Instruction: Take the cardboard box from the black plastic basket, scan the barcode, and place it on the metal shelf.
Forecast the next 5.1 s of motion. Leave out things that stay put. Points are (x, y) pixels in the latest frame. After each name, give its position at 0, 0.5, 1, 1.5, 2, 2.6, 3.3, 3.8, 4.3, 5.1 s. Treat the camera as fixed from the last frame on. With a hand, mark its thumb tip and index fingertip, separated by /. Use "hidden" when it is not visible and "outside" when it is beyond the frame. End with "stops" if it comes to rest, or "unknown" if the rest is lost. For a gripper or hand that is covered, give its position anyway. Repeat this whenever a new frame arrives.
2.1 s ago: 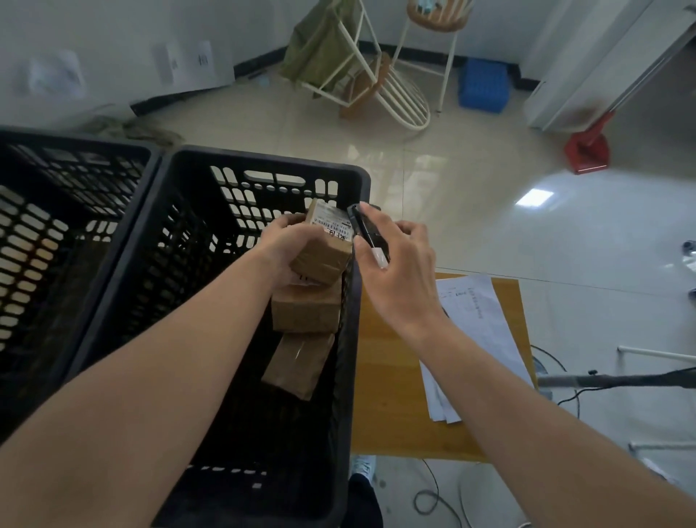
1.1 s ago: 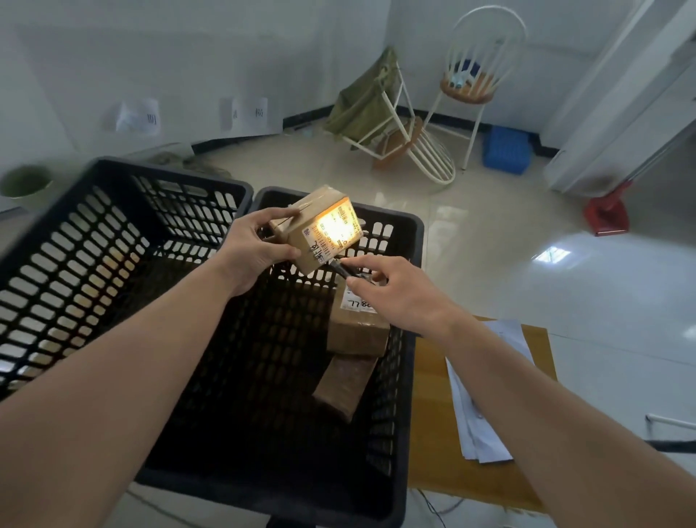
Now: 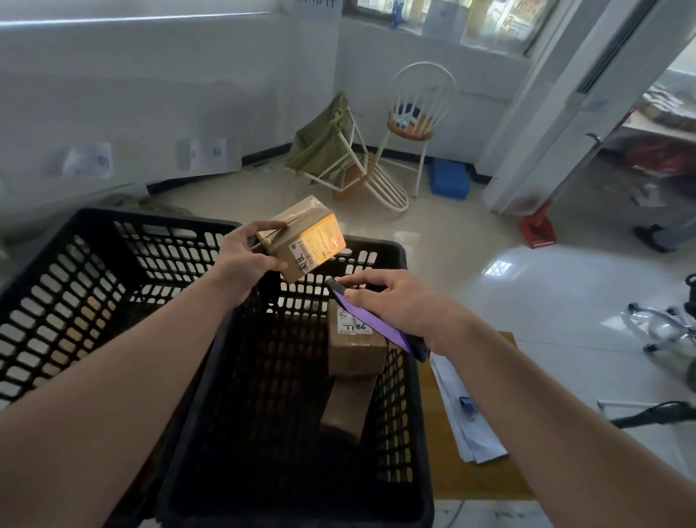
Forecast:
small cardboard box with printed barcode label: (303, 237) (301, 242) (298, 242) (290, 243) hidden hidden hidden hidden hidden hidden
black handheld barcode scanner: (373, 319) (369, 324) (371, 320) (342, 239) (170, 410) hidden hidden hidden hidden hidden
left hand: (288, 270)/(287, 227) (287, 273)/(284, 229) (286, 272)/(282, 227) (282, 283)/(249, 203) outside unknown
right hand: (344, 288)/(335, 282) (337, 290)/(326, 284) (339, 287)/(329, 276) (337, 239)/(338, 209) (125, 430)/(84, 362) unknown

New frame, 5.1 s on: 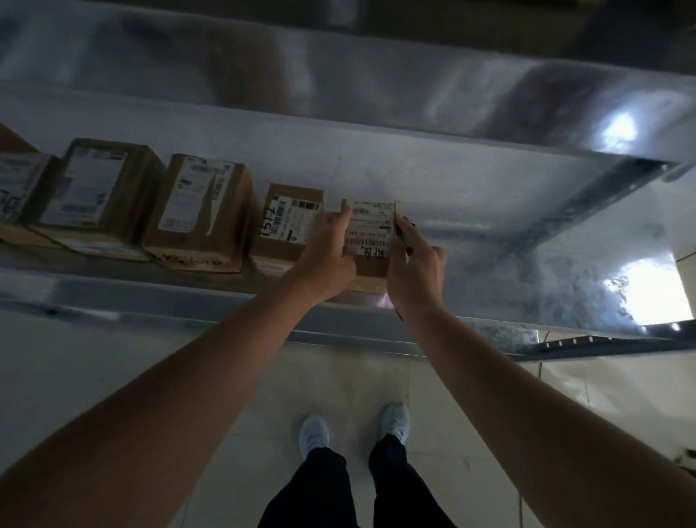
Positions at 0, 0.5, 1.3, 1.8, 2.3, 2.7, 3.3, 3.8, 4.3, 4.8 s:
black handheld barcode scanner: (401, 245) (414, 236) outside hidden hidden hidden hidden hidden hidden hidden
left hand: (349, 253)/(346, 208) (359, 253)/(356, 201) outside unknown
right hand: (398, 233)/(401, 212) (412, 227)/(421, 203) outside unknown

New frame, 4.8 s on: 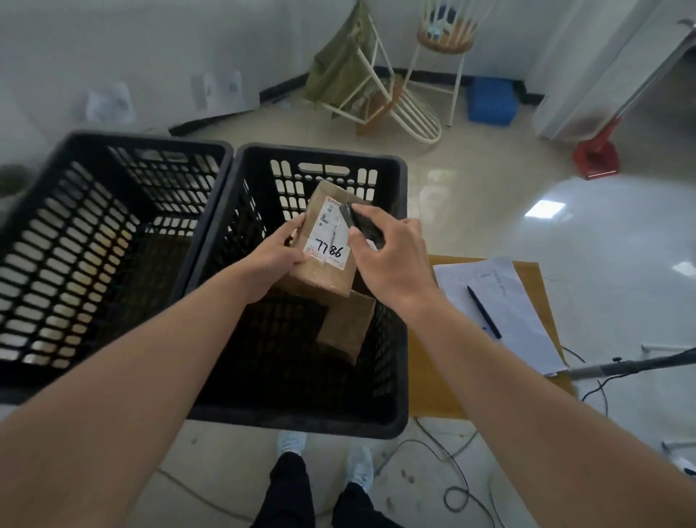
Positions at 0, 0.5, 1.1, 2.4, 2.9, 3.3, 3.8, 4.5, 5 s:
larger cardboard box marked 7786: (326, 242) (282, 217) (238, 201) (168, 216) (44, 227) outside hidden hidden hidden
black handheld barcode scanner: (364, 225) (333, 249) (299, 281) (213, 309) (143, 207) outside hidden hidden hidden
left hand: (307, 256)/(306, 215) (255, 244)/(254, 186) (192, 227)/(205, 159) (113, 255)/(114, 173) outside outside unknown
right hand: (353, 223)/(358, 197) (322, 255)/(317, 227) (284, 298)/(278, 274) (189, 321)/(198, 286) (117, 206)/(104, 136) outside unknown

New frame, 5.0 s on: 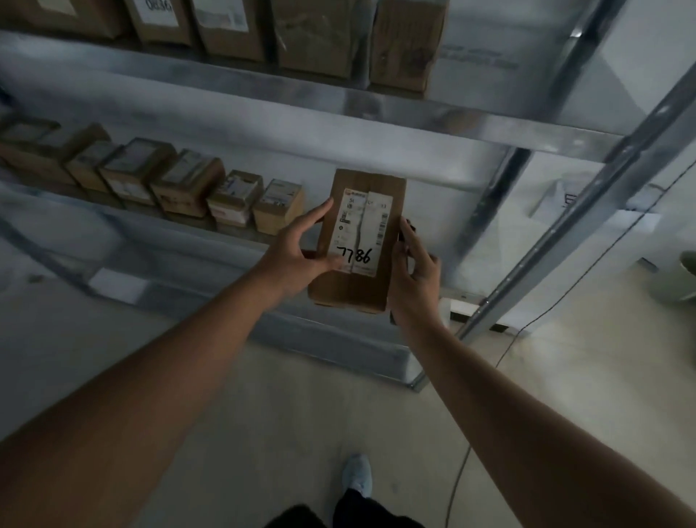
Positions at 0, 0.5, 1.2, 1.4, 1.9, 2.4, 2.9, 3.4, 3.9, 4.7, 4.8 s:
larger cardboard box marked 7786: (359, 240) (341, 202) (336, 209) (333, 209) (331, 210) (328, 206) (328, 206) (328, 206) hidden hidden hidden
black handheld barcode scanner: (405, 248) (374, 207) (363, 207) (361, 209) (360, 207) (360, 204) (385, 252) outside hidden hidden hidden
left hand: (344, 262)/(333, 198) (327, 213)/(323, 171) (321, 217)/(321, 183) (317, 216)/(318, 183) (318, 215)/(318, 185) (329, 202)/(326, 183) (357, 250)/(360, 197) outside/(611, 463) unknown
right hand: (400, 240)/(407, 219) (371, 202)/(376, 189) (359, 204)/(364, 194) (356, 204)/(361, 195) (356, 202)/(360, 192) (358, 207)/(360, 190) (376, 262)/(386, 231) outside unknown

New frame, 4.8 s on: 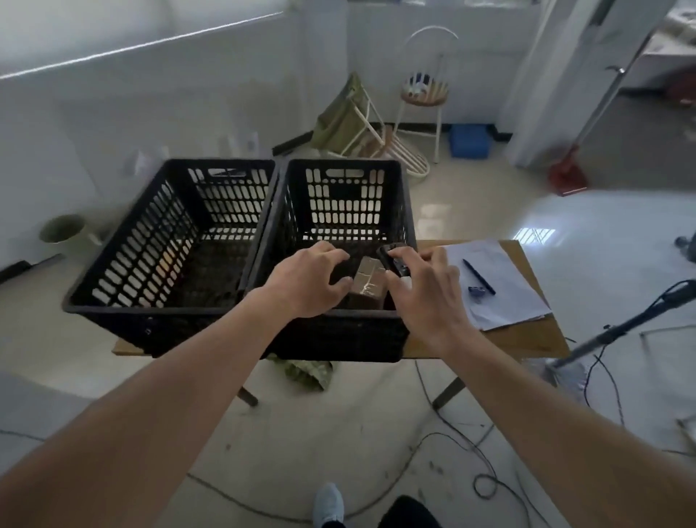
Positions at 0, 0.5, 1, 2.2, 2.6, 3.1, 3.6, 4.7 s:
small cardboard box with bold handwriting on label: (369, 282) (369, 282) (377, 277) (362, 269) (355, 275) (354, 259) (327, 211) (241, 136)
black handheld barcode scanner: (394, 260) (405, 227) (412, 223) (391, 194) (384, 193) (378, 193) (362, 204) (311, 184)
left hand: (353, 277)/(347, 250) (377, 265)/(375, 242) (383, 291)/(368, 253) (353, 283)/(352, 259) (345, 257)/(345, 262) (341, 251)/(333, 250) (316, 214)/(312, 201) (231, 153)/(218, 115)
right hand: (388, 270)/(394, 250) (402, 234)/(405, 219) (408, 229)/(410, 214) (386, 202)/(387, 186) (380, 203)/(380, 186) (374, 203)/(374, 186) (351, 206)/(350, 192) (300, 183)/(303, 167)

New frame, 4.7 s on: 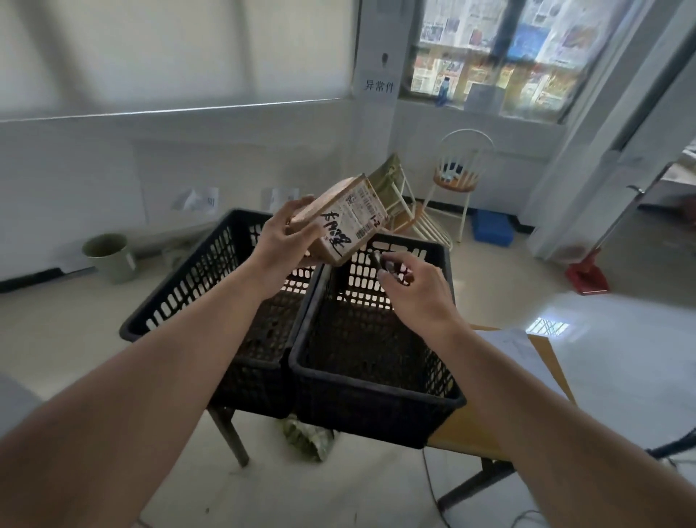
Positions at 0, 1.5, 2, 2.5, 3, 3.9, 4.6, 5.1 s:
black handheld barcode scanner: (388, 267) hidden hidden hidden hidden hidden outside outside

